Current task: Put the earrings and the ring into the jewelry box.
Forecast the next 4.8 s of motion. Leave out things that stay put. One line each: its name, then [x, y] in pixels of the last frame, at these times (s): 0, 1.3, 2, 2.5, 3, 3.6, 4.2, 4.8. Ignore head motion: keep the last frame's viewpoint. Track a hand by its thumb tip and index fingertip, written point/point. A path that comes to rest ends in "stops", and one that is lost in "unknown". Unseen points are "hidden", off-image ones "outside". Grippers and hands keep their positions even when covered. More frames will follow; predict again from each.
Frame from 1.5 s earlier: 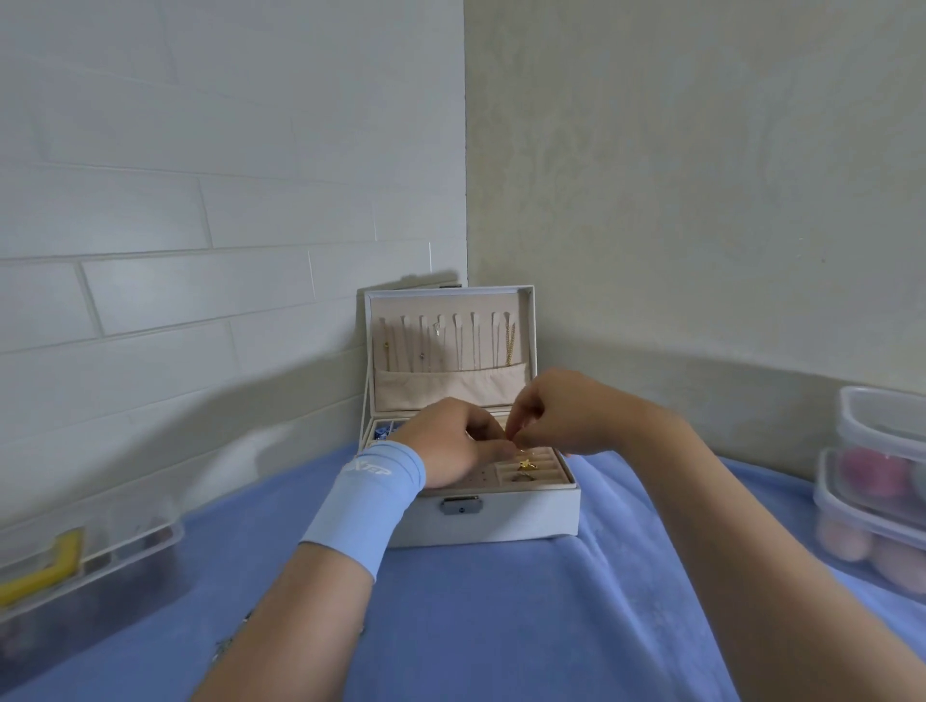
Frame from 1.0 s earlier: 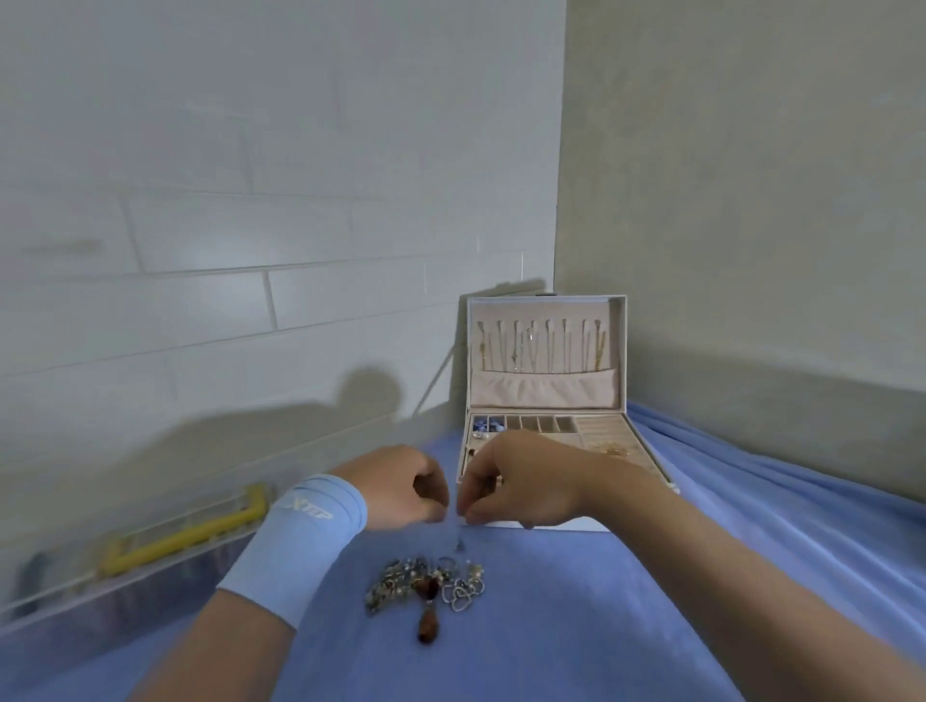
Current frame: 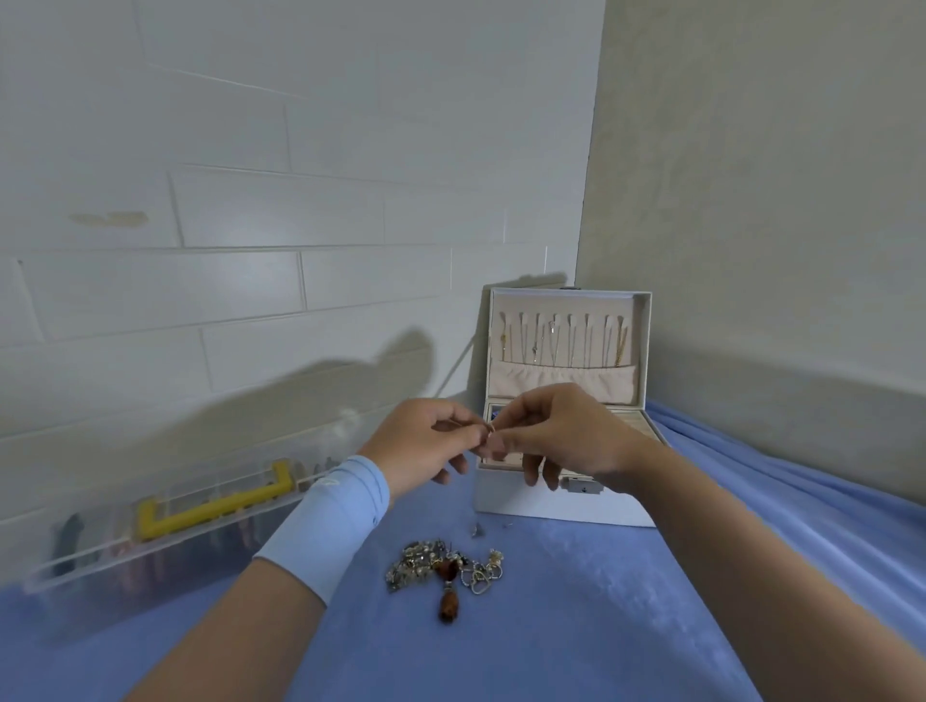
thin ring: [489, 428] [624, 416] [630, 426] [626, 427] [622, 428] [622, 428] [622, 428] hidden
small silver earring: [476, 531] [476, 531] [476, 531] [476, 531] [476, 531] [477, 473] [475, 473] [545, 409]
small stud earring: hidden hidden hidden hidden hidden hidden [497, 505] [564, 437]
left hand: [476, 432]/[489, 435] [615, 419]/[619, 417] [625, 426]/[621, 414] [593, 400]/[599, 399] [460, 495]/[475, 485] [471, 473]/[477, 475] [477, 467]/[462, 480] [545, 402]/[534, 420]
right hand: [486, 446]/[497, 446] [626, 411]/[623, 411] [643, 414]/[625, 417] [603, 401]/[595, 411] [494, 500]/[474, 505] [486, 474]/[491, 459] [509, 498]/[505, 505] [564, 442]/[565, 435]

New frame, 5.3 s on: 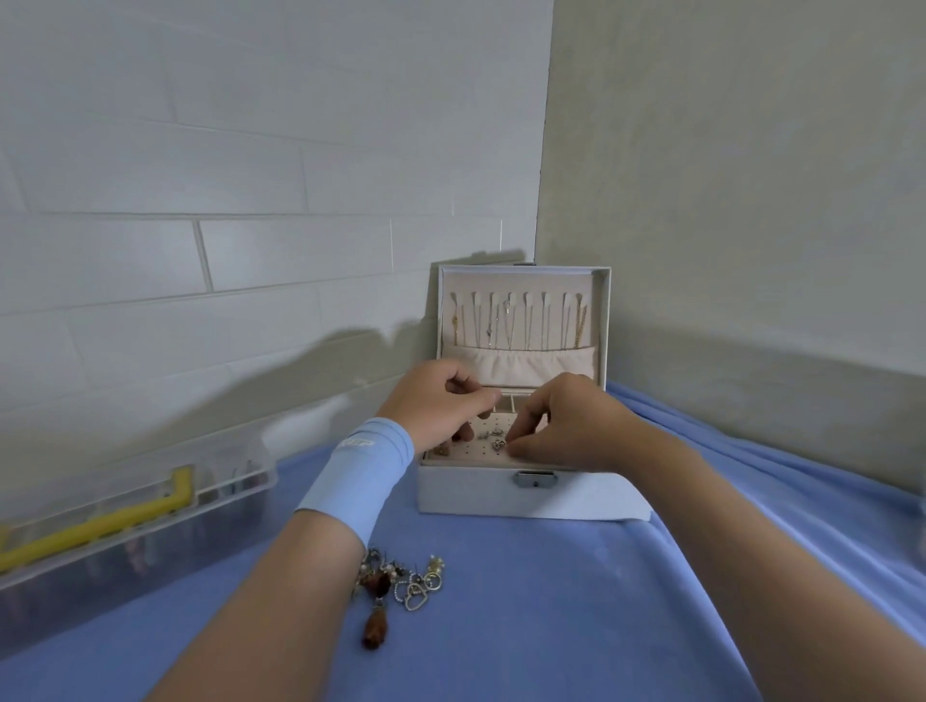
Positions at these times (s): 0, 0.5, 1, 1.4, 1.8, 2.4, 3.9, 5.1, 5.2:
small silver earring: [496, 394] [480, 375] [475, 379] [487, 380] [498, 384] [505, 434] [500, 442] hidden hidden
gold flower earring: [435, 563] [435, 563] [435, 563] [435, 563] [435, 563] [435, 563] [435, 563] [426, 492] [427, 483]
left hand: [495, 391]/[483, 401] [480, 365]/[499, 383] [476, 355]/[495, 381] [479, 377]/[497, 379] [495, 377]/[492, 367] [503, 434]/[505, 430] [500, 432]/[500, 432] [424, 498]/[422, 470] [423, 489]/[428, 462]
right hand: [511, 446]/[510, 447] [509, 442]/[513, 446] [507, 447]/[515, 450] [504, 449]/[507, 450] [505, 388]/[499, 379] [515, 420]/[514, 423] [529, 422]/[504, 436] [429, 493]/[432, 505] [425, 483]/[444, 504]

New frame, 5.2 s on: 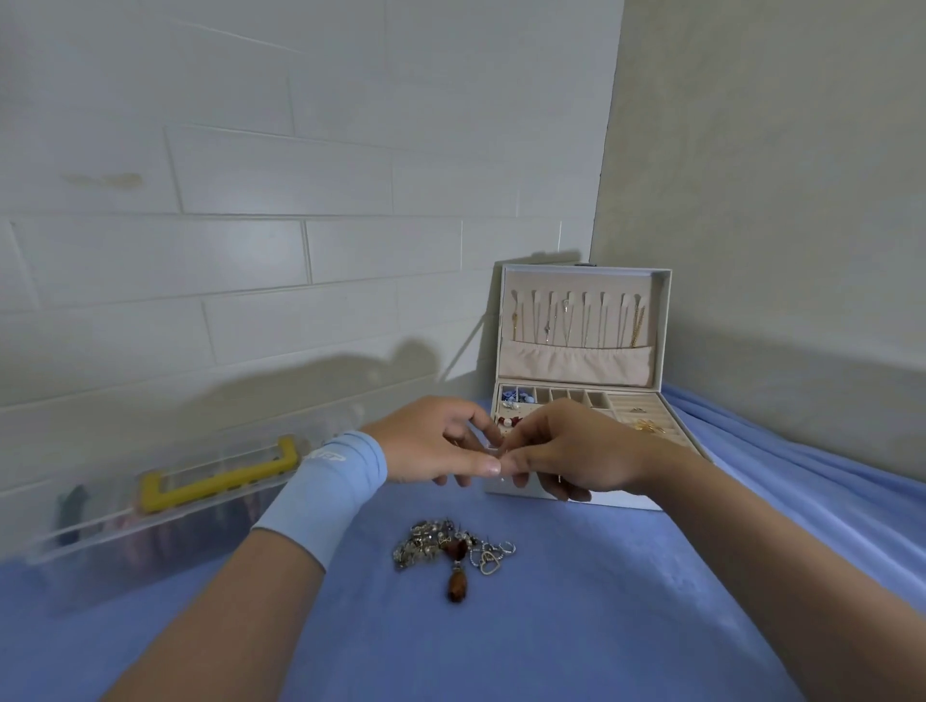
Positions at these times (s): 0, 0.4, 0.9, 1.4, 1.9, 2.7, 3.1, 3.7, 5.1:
gold flower earring: [499, 463] [478, 457] [486, 429] [519, 362] [525, 374] [528, 389] [522, 399] [530, 404] [528, 405]
small pearl cluster earring: [508, 547] [508, 547] [507, 509] [509, 404] stops
left hand: [497, 467]/[500, 444] [483, 462]/[480, 459] [490, 432]/[487, 431] [518, 365]/[531, 355] [519, 373]/[531, 363] [516, 385]/[527, 387] [516, 395]/[527, 392] [522, 394]/[533, 392] [483, 525]/[490, 505]
right hand: [500, 462]/[517, 482] [495, 489]/[513, 501] [517, 503]/[512, 507] [554, 378]/[552, 381] [542, 365]/[529, 363] [538, 385]/[534, 390] [531, 394]/[526, 397] [548, 395]/[528, 397] [508, 519]/[512, 521]

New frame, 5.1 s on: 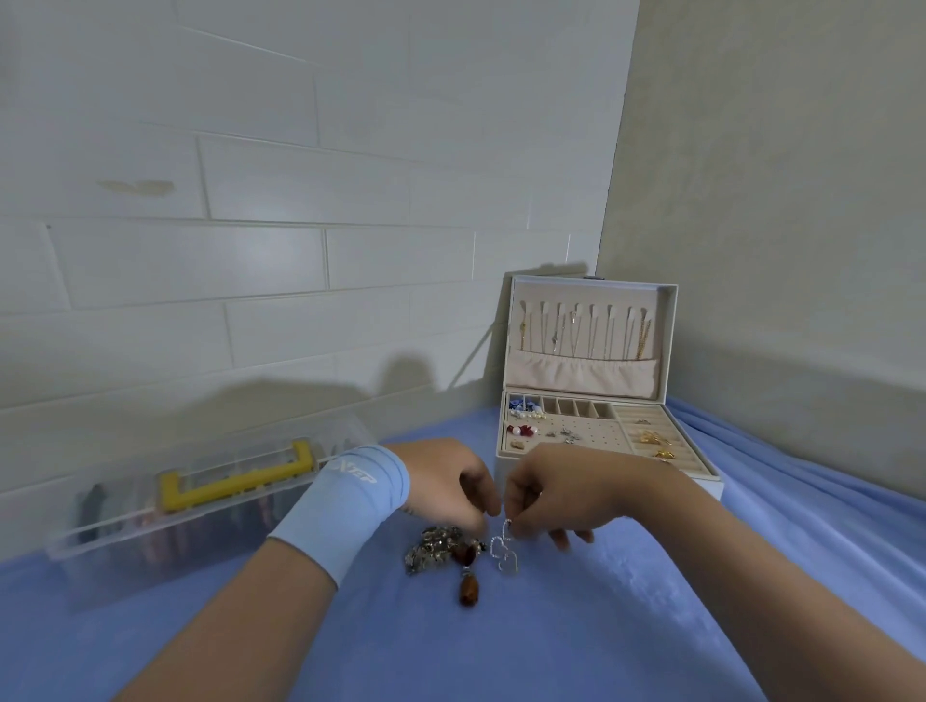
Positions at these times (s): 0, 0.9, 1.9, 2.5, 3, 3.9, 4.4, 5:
silver double-heart earring: [505, 550] [455, 483] [540, 372] [548, 388] [554, 384] [555, 400] hidden hidden
amber drop earring: [469, 589] [463, 581] [558, 376] [567, 405] stops
left hand: [494, 532]/[500, 512] [465, 463]/[471, 474] [538, 362]/[553, 360] [546, 373]/[556, 368] [553, 375]/[561, 374] [542, 389]/[556, 399] [542, 381]/[553, 383] [550, 387]/[552, 392]
right hand: [518, 526]/[522, 528] [469, 585]/[448, 574] [558, 372]/[556, 370] [562, 400]/[562, 399] [559, 385]/[557, 382] [567, 399]/[560, 407] [571, 389]/[563, 397] [569, 394]/[566, 400]

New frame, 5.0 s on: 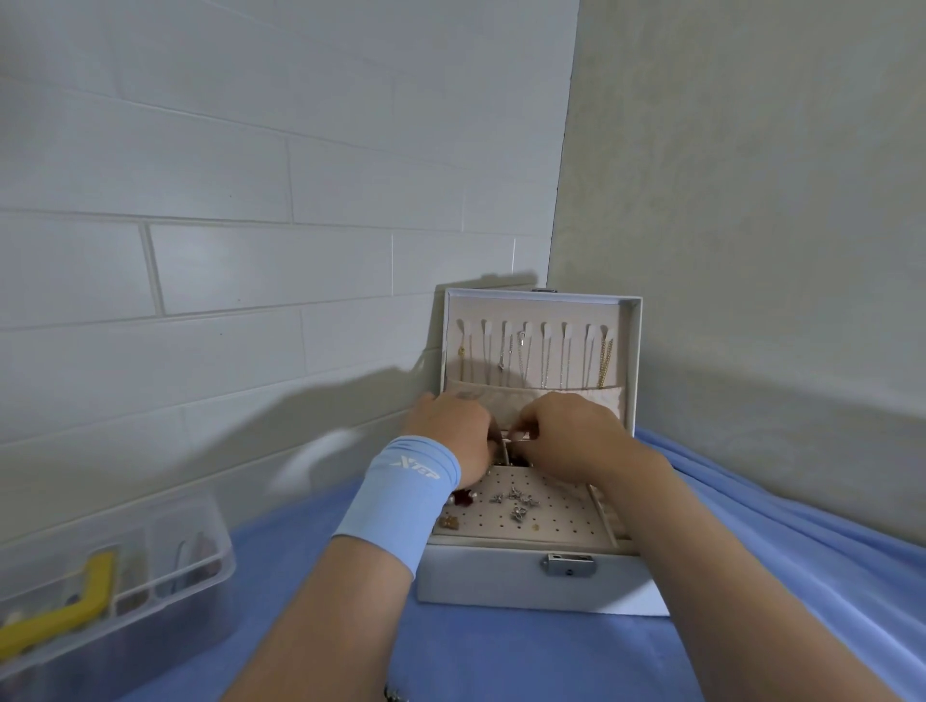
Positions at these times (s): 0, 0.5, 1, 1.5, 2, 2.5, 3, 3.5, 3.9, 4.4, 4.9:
gold pearl earring: hidden hidden hidden hidden hidden hidden [366, 689] [420, 548] [520, 410] [497, 466] [491, 471]
small dangling earring: hidden hidden hidden hidden hidden hidden outside [385, 536] [486, 409] [503, 395] [498, 401]
dark red heart earring: hidden hidden hidden hidden outside outside [399, 689] stops
left hand: [495, 430]/[499, 434] [498, 439]/[504, 448] [496, 423]/[515, 428] [500, 431]/[519, 440] [426, 485]/[429, 486] outside/[340, 699] [343, 701]/[353, 691] [384, 499]/[363, 563] [473, 389]/[487, 411] [495, 382]/[507, 402] [493, 387]/[507, 403]
right hand: [520, 436]/[516, 443] [519, 442]/[514, 449] [525, 431]/[515, 436] [518, 439]/[504, 444] [436, 488]/[440, 505] outside/[378, 695] [367, 700]/[367, 698] [425, 554]/[424, 541] [528, 414]/[525, 409] [501, 450]/[499, 453] [497, 460]/[491, 460]

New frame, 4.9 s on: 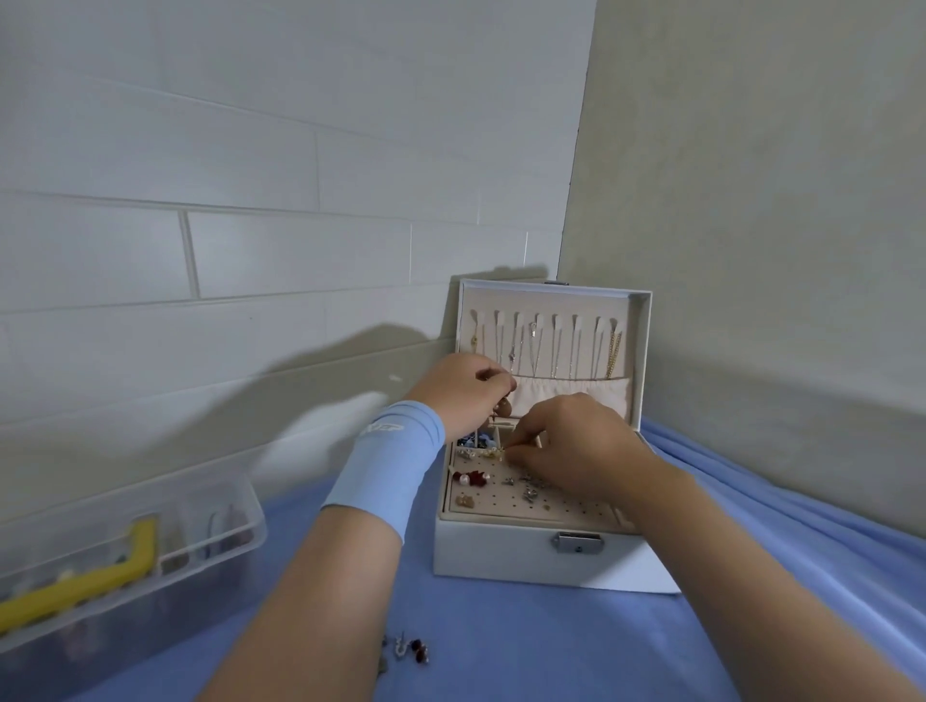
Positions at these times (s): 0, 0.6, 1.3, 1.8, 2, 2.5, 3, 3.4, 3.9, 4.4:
small dangling earring: [511, 388] [520, 387] [522, 420] [540, 408] [525, 416] [534, 426] [530, 438] hidden hidden hidden
dark red heart earring: [420, 651] [420, 651] [420, 651] [420, 651] [420, 651] [420, 651] [420, 651] [420, 651] [420, 651] [439, 613]
left hand: [507, 374]/[519, 389] [522, 377]/[528, 375] [517, 407]/[530, 411] [522, 437]/[537, 445] [500, 404]/[520, 416] [514, 425]/[540, 433] [518, 428]/[539, 436] [506, 411]/[525, 403] [387, 562]/[401, 560] [418, 654]/[416, 631]
right hand: [509, 444]/[503, 444] [515, 392]/[526, 368] [521, 422]/[525, 416] [537, 398]/[542, 397] [525, 417]/[531, 415] [541, 416]/[532, 422] [538, 427]/[529, 436] [534, 412]/[517, 419] [415, 589]/[403, 581] [457, 614]/[441, 620]

